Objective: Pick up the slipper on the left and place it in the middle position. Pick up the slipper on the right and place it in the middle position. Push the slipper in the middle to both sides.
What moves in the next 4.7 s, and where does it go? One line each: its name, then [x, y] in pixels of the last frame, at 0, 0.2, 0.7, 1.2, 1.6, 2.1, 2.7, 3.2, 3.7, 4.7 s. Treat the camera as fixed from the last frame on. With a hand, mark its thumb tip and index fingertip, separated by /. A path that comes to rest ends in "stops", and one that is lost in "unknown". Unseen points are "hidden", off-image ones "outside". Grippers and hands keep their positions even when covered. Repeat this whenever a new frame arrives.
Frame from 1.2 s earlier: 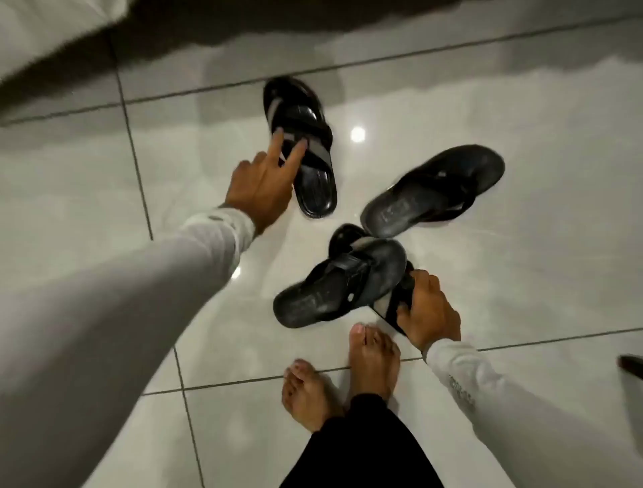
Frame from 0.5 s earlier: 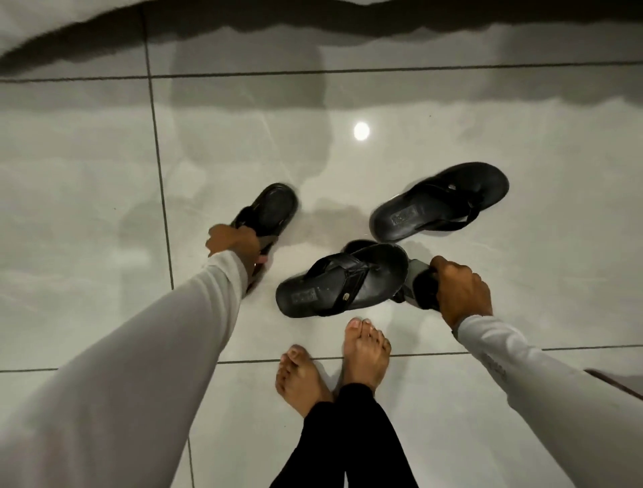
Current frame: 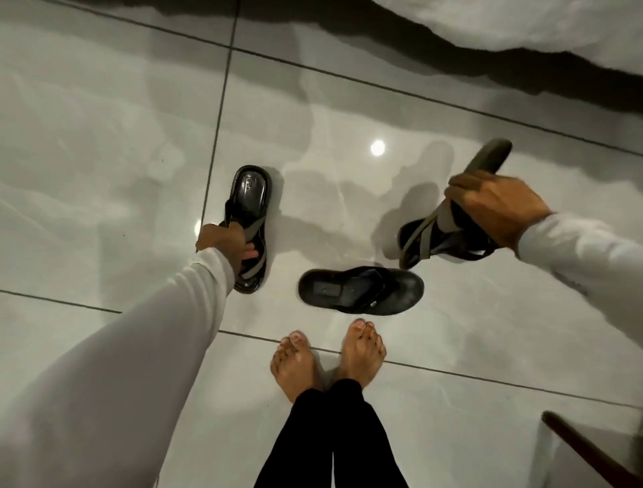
black sandal with grey straps: [247, 229] [232, 227] [233, 225] [236, 217] stops
black sandal with grey straps: [454, 206] [381, 198] [284, 208] [285, 232] stops
black flip-flop: [362, 290] [362, 290] [362, 290] [362, 290] [367, 290] [378, 272] [378, 266] [399, 260] [406, 257] [546, 214]
black flip-flop: [462, 241] [462, 241] [462, 241] [462, 241] [462, 241] [456, 241] [437, 268] [468, 267] [484, 264] outside
left hand: [285, 252]/[313, 252] [222, 223]/[221, 232] [248, 226]/[220, 207] [252, 232]/[234, 204] [346, 298]/[339, 274] [412, 300]/[406, 287] [386, 303]/[388, 289] [419, 299]/[420, 280] [428, 297]/[432, 245] [562, 250]/[582, 200]
right hand: [470, 220]/[459, 199] [391, 187]/[380, 181] [309, 239]/[316, 194] [297, 256]/[301, 213] [440, 274]/[451, 236] [485, 263]/[495, 242] [450, 309]/[454, 289] [462, 308]/[461, 275] [462, 299]/[474, 260] [597, 259]/[605, 218]

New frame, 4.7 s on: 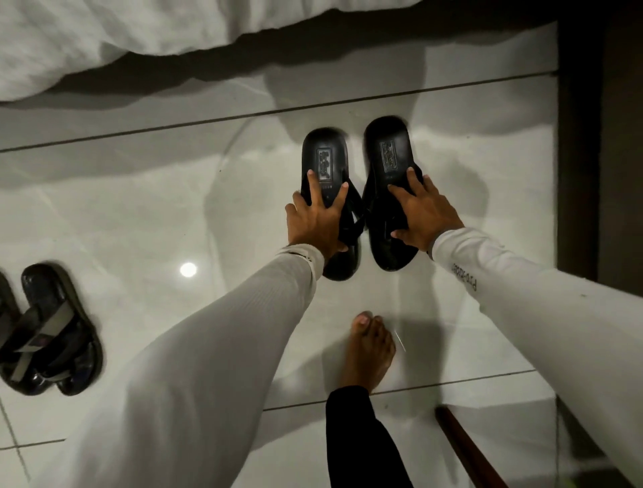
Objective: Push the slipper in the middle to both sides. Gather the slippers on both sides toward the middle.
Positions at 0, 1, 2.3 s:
black sandal with grey straps: [12, 342] [12, 342] [6, 279]
black sandal with grey straps: [60, 328] [60, 328] [54, 273]
black flip-flop: [392, 192] [235, 254] hidden
left hand: [346, 244]/[343, 180] [35, 392]/outside [10, 307]/outside
right hand: [398, 237]/[394, 185] [65, 359]/[72, 290] [29, 296]/[30, 246]

